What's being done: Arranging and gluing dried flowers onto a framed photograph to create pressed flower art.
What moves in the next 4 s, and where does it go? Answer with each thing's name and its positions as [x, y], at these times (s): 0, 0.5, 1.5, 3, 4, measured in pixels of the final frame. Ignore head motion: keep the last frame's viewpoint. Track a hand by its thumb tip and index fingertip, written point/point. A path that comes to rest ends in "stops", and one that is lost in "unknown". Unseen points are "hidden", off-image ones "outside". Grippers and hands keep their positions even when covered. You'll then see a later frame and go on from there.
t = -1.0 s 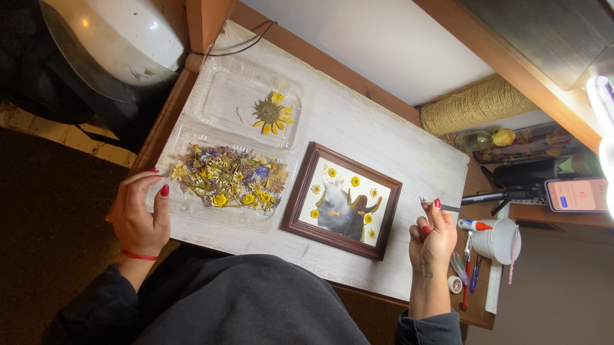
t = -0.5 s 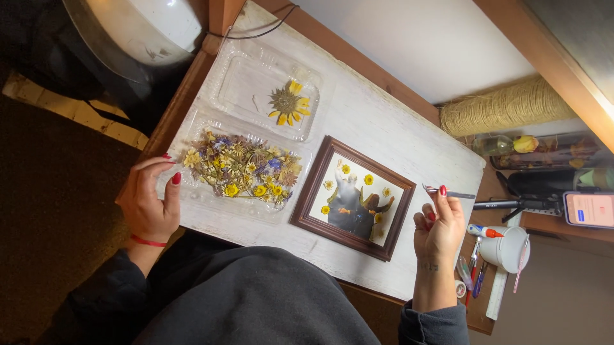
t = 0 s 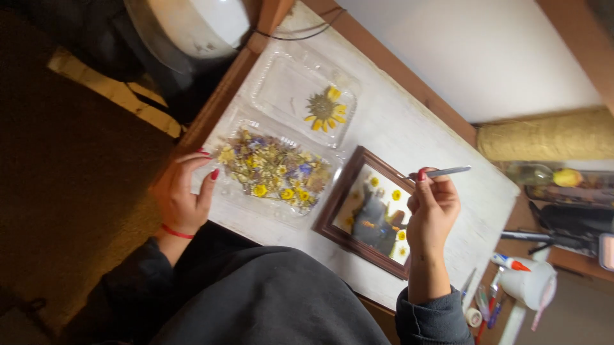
metal tweezers: [440, 172] [368, 167] [333, 143] [339, 146] [340, 226]
left hand: [213, 169]/[205, 157] [213, 168]/[204, 154] [213, 166]/[205, 154] [213, 166]/[205, 154] [263, 187]/[266, 178]
right hand: [424, 175]/[424, 174] [354, 173]/[357, 171] [319, 151]/[329, 146] [322, 153]/[333, 151] [332, 217]/[338, 218]

